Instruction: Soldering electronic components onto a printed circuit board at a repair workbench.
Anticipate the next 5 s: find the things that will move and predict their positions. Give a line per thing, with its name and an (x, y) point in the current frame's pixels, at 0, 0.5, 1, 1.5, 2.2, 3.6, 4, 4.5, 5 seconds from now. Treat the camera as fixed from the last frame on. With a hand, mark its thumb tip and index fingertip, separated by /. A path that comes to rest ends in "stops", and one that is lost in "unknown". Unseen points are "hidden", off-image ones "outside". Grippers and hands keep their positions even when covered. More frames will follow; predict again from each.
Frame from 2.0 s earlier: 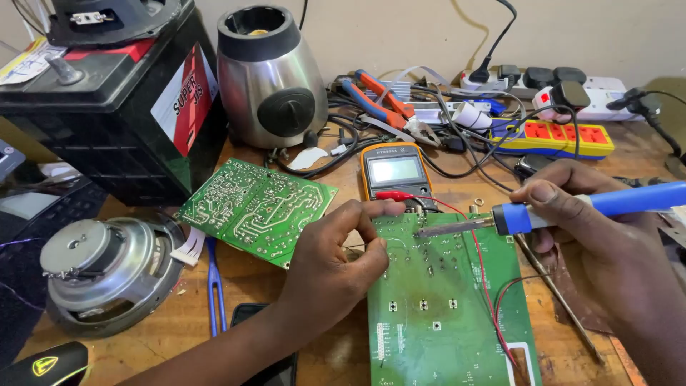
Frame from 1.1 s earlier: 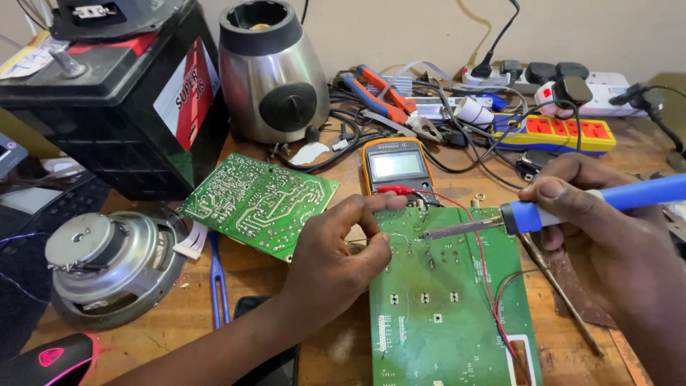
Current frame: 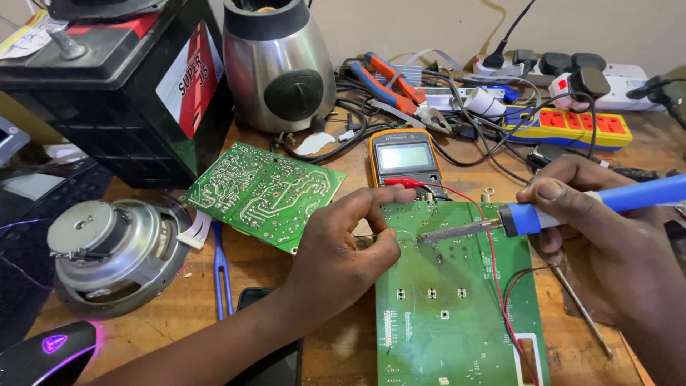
blue soldering iron: (561, 211) (559, 211) (560, 210) (565, 211) (591, 204) (595, 199) (598, 199) (614, 197) (673, 310)
thin solder wire: (404, 232) (404, 230) (404, 229) (405, 233) (419, 231) stops
left hand: (387, 235)/(411, 204) (389, 236)/(388, 238) (391, 234)/(411, 198) (390, 235)/(412, 205) (408, 233)/(400, 236) (405, 232)/(414, 194) (404, 232)/(413, 194) (403, 232)/(414, 193) (403, 231)/(413, 213)
right hand: (542, 188)/(530, 200) (542, 184)/(531, 199) (542, 185)/(529, 199) (542, 183)/(536, 197) (571, 174)/(565, 194) (566, 171)/(558, 190) (562, 173)/(553, 194) (585, 168)/(573, 190) (652, 293)/(620, 266)

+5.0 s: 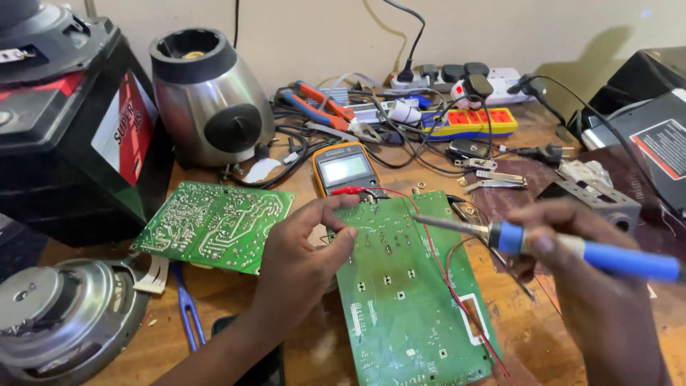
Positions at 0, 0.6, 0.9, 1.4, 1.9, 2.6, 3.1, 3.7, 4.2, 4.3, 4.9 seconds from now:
blue soldering iron: (549, 246) (548, 256) (566, 245) (543, 138) (470, 166) (491, 142) (507, 172) (499, 170) stops
thin solder wire: (360, 226) (373, 233) (350, 219) (330, 189) (346, 200) (368, 217) (347, 221) stops
red and black alligator clip lead: (434, 252) (434, 252) (434, 252) (434, 252) (430, 245) (477, 247) (475, 239) stops
left hand: (351, 231)/(356, 215) (367, 237)/(357, 243) (338, 222)/(350, 193) (316, 192)/(311, 202) (380, 206)/(373, 212) (368, 224)/(377, 196) (355, 227)/(360, 203) stops
right hand: (533, 236)/(513, 223) (517, 247)/(526, 242) (555, 233)/(556, 233) (521, 133)/(534, 135) (437, 184)/(448, 173) (466, 159)/(460, 135) (519, 133)/(484, 165) stops

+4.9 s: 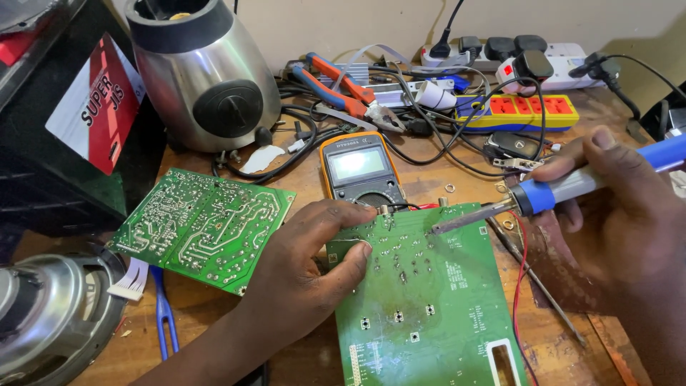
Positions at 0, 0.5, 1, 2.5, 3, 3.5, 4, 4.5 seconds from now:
right hand: (603, 135)/(545, 177) (601, 133)/(550, 178) (600, 133)/(552, 173) (598, 133)/(551, 174) (603, 137)/(568, 170) (591, 142)/(551, 177) (591, 148)/(555, 176) (592, 148)/(552, 178)

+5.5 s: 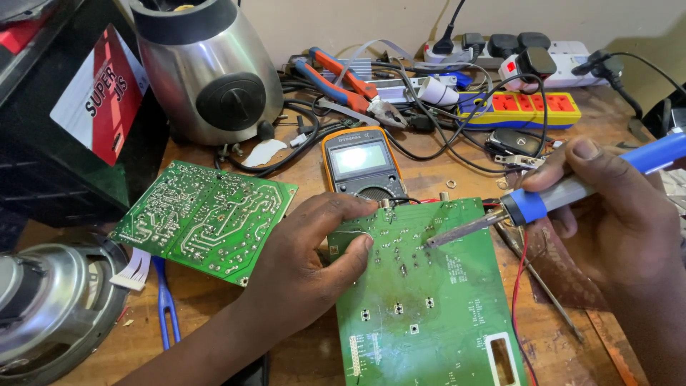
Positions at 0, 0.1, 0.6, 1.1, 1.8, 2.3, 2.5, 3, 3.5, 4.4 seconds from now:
blue soldering iron: (563, 192) (562, 192) (568, 189) (562, 192) (560, 194) (562, 194) (565, 188) (564, 187) (561, 188) (614, 163)
right hand: (581, 149)/(538, 180) (579, 147)/(536, 180) (591, 145)/(548, 178) (583, 149)/(542, 179) (574, 150)/(541, 184) (584, 152)/(538, 184) (591, 140)/(547, 178) (587, 140)/(542, 179) (582, 144)/(539, 177) (656, 117)/(611, 146)

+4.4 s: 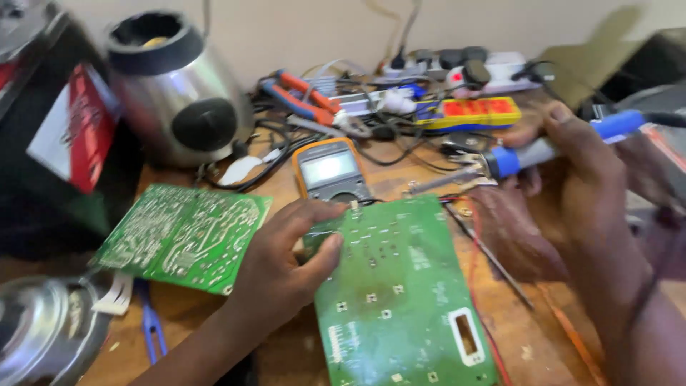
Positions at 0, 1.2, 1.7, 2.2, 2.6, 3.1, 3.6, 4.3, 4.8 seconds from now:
blue soldering iron: (533, 152) hidden (655, 263) (623, 300) (623, 300) hidden hidden hidden hidden
large green circuit board: (398, 297) (398, 316) (398, 317) (398, 310) (397, 311) (388, 317) (392, 315) (391, 309) (390, 309)
black smartphone: (243, 385) (243, 385) (243, 385) (243, 385) (242, 378) (265, 373) (254, 381) outside outside
left hand: (338, 237)/(344, 212) (339, 236)/(343, 211) (338, 237)/(342, 213) (336, 236)/(340, 212) (333, 237)/(342, 209) (325, 247)/(342, 211) stops

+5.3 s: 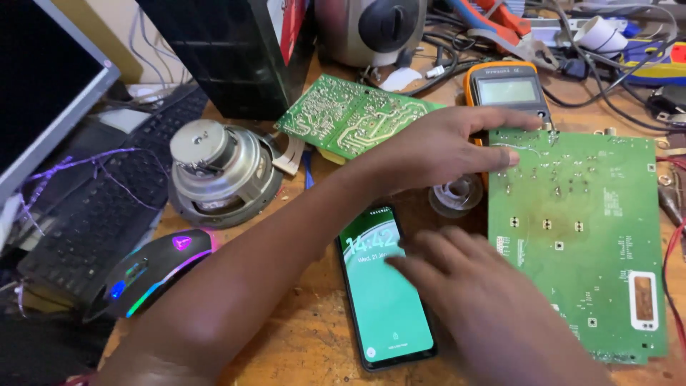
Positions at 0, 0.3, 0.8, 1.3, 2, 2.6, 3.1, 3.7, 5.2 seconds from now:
large green circuit board: (575, 239) (573, 237) (567, 222) (566, 223) (576, 230) stops
right hand: (446, 319)/(385, 256) (415, 247)/(371, 206) (434, 243)/(405, 244) (438, 321)/(419, 319) (444, 309)/(405, 330) (442, 280)/(399, 272) (447, 262)/(418, 270) (448, 284)/(401, 272) (457, 312)/(422, 323)

